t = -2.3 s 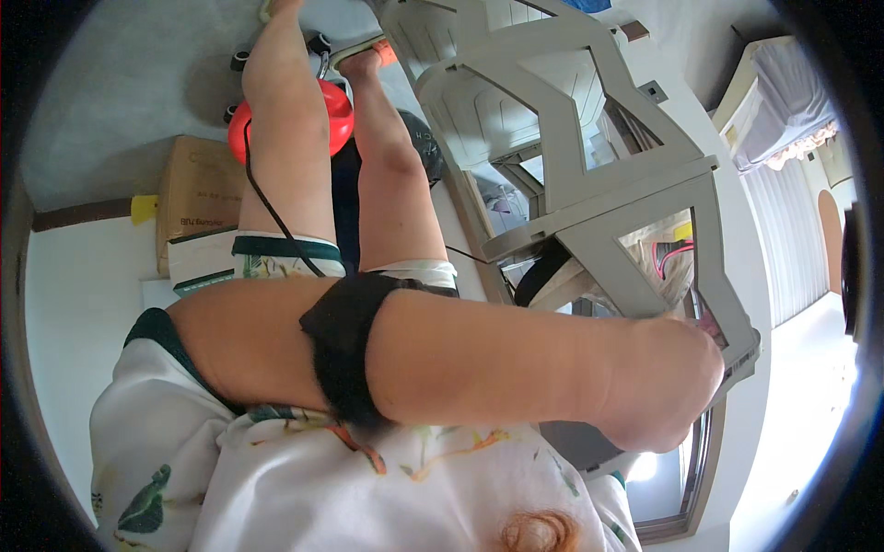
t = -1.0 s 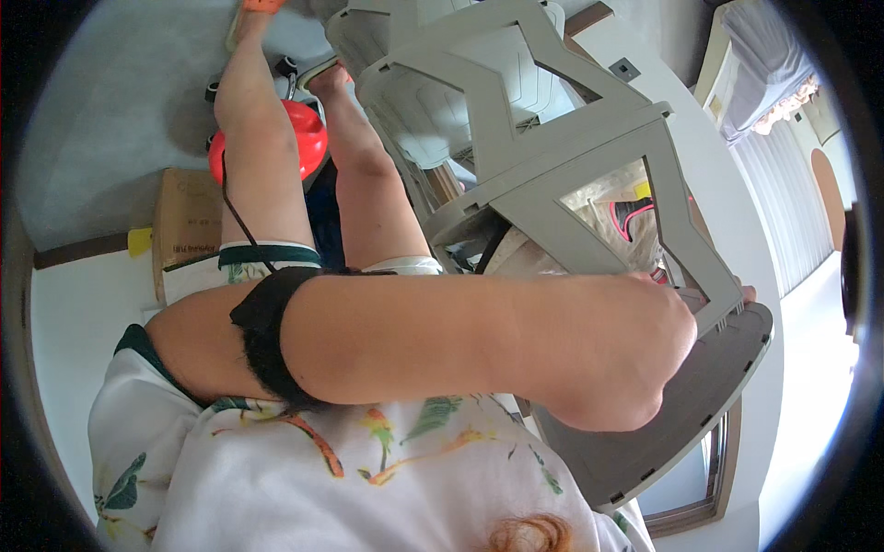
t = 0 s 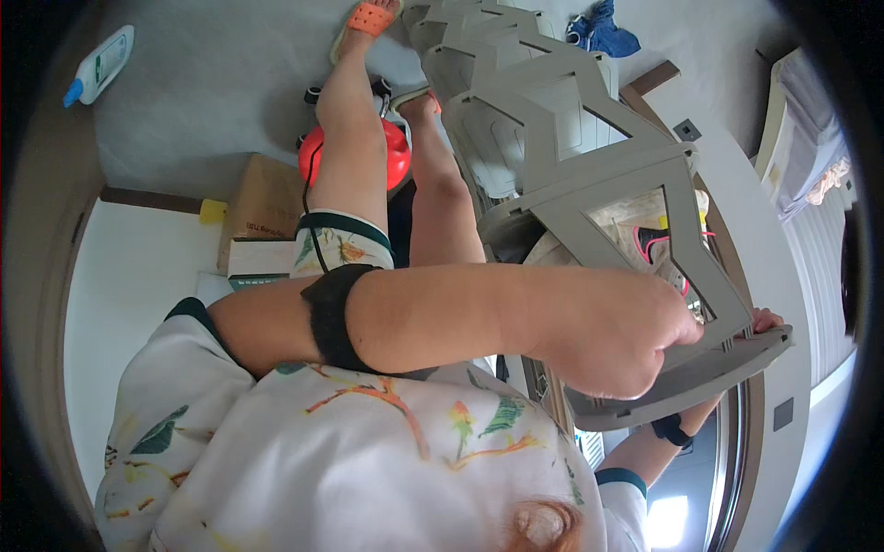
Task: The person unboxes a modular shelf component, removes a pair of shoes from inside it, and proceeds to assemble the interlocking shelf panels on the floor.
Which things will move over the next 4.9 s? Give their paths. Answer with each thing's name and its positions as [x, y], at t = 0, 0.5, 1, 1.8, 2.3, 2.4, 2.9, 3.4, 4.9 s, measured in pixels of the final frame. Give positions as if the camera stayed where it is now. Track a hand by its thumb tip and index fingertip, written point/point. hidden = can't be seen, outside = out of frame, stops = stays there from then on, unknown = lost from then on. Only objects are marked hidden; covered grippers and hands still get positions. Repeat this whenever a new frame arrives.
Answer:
grey zigzag plastic shoe rack: [552, 155] [588, 148] [664, 221] [623, 156] [627, 158] [625, 172] [685, 265] [688, 286] [700, 366]
grey plastic shelf panel: [684, 384] [670, 380] [611, 386] [638, 404] [634, 397] [632, 389] [603, 295] [590, 289] [664, 379]
left hand: [642, 354]/[675, 343] [648, 345]/[683, 332] [656, 341]/[686, 293] [653, 354]/[694, 310] [649, 349]/[690, 306] [651, 348]/[690, 305] [655, 335]/[680, 286] [645, 320]/[675, 250] [683, 390]/[677, 372]
right hand: [764, 331]/[757, 326] [772, 348]/[746, 334] [644, 355]/[629, 355] [654, 346]/[638, 340] [657, 346]/[641, 340] [657, 344]/[641, 338] [645, 363]/[627, 335] [598, 363]/[590, 331] [636, 397]/[637, 373]

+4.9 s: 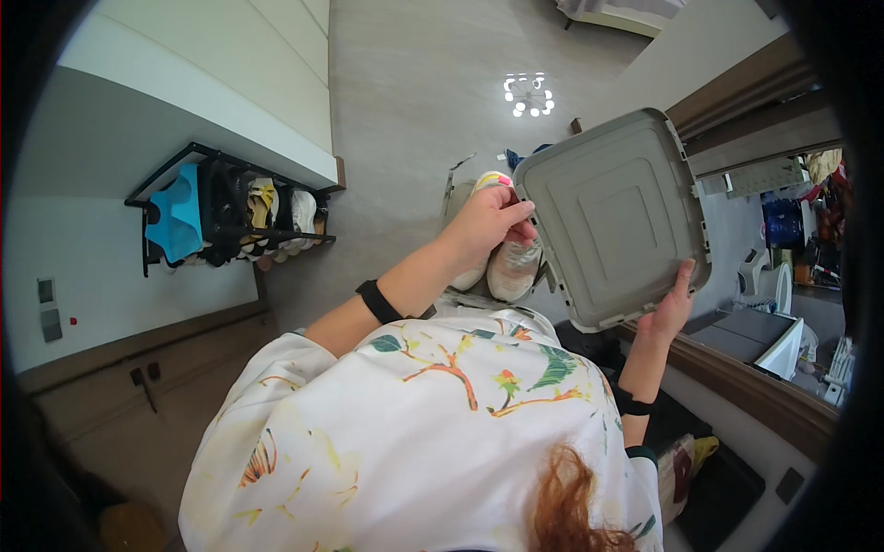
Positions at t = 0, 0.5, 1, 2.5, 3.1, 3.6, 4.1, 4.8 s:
grey plastic shelf panel: [612, 218] [602, 239] [605, 225] [577, 242] [563, 184] [366, 175] [341, 258] [332, 256]
pair of white sneakers with pink lining: [504, 255] [504, 255] [504, 255] [504, 255] [504, 255] [504, 255] [494, 243] [532, 205]
left hand: [531, 203]/[536, 208] [533, 203]/[542, 216] [526, 211]/[535, 216] [494, 173]/[495, 157] [481, 172]/[489, 150] [296, 235]/[297, 220] [296, 313]/[293, 304] [295, 295]/[293, 289]
right hand: [691, 260]/[678, 254] [671, 260]/[655, 251] [679, 255]/[667, 245] [656, 244]/[651, 239] [645, 230]/[630, 232] [585, 243]/[583, 242] [529, 209]/[516, 207] [574, 180]/[566, 175]

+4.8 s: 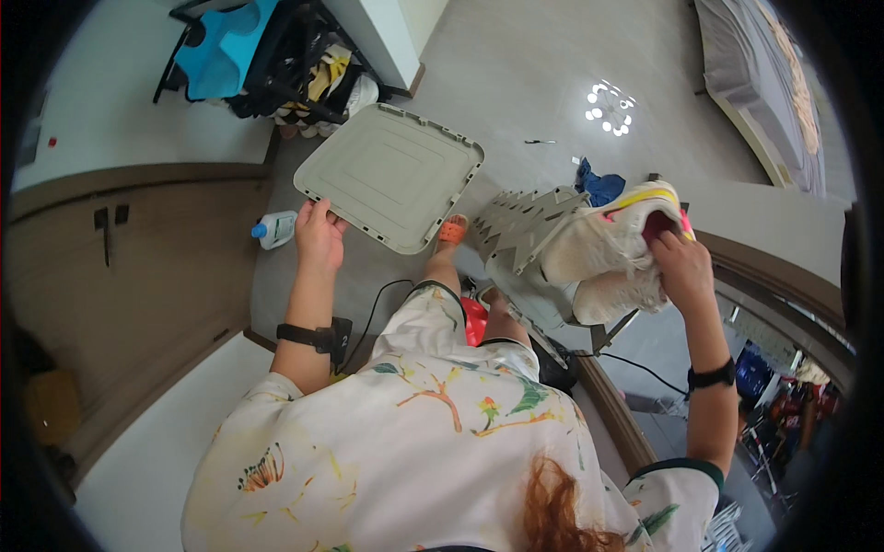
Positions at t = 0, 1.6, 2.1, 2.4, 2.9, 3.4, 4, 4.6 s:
grey zigzag plastic shoe rack: [525, 241] [525, 241] [525, 241] [525, 241] [522, 254] [521, 220] [520, 201] [495, 177]
grey plastic shelf panel: [389, 175] [328, 210] [355, 255] [323, 303] [368, 305] [377, 279] [349, 296] [334, 279]
pair of white sneakers with pink lining: [617, 255] [533, 343] [564, 314] stops
left hand: [326, 199]/[325, 189] [295, 201]/[302, 197] [298, 248]/[302, 246] [328, 253]/[332, 250] [347, 274]/[351, 270] [343, 262]/[344, 262] [313, 278]/[315, 276] [302, 291]/[300, 288]
right hand: [663, 263]/[661, 254] [530, 351]/[529, 354] [559, 325]/[561, 326] [535, 308]/[549, 290] [510, 277]/[517, 261] [516, 238]/[523, 228] [504, 225]/[511, 214] [479, 208]/[487, 200]

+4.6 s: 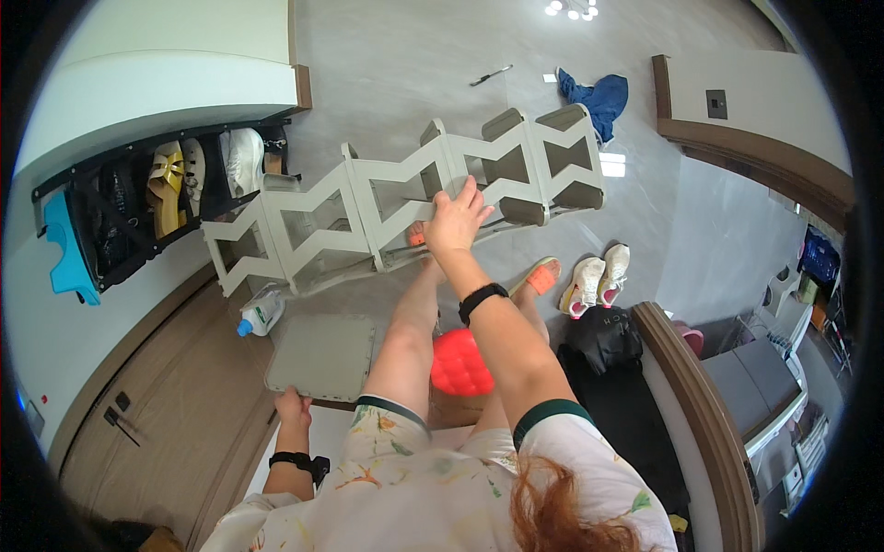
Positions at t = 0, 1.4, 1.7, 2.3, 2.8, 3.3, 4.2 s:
grey zigzag plastic shoe rack: [407, 200] [468, 180] [463, 171] [505, 188] [476, 197] [427, 199] [398, 250]
grey plastic shelf panel: [322, 356] [350, 219] [421, 167] [454, 116] [449, 174] [476, 193] [507, 318]
left hand: [293, 386]/[292, 381] [297, 284]/[289, 274] [363, 220]/[362, 218] [403, 152]/[403, 144] [386, 209]/[376, 190] [419, 195]/[413, 168] [495, 379]/[481, 380]
right hand: [435, 220]/[441, 204] [417, 210]/[425, 202] [395, 203]/[406, 191] [566, 197]/[578, 177] [558, 183]/[563, 160] [562, 207]/[567, 189] [593, 279]/[593, 256]

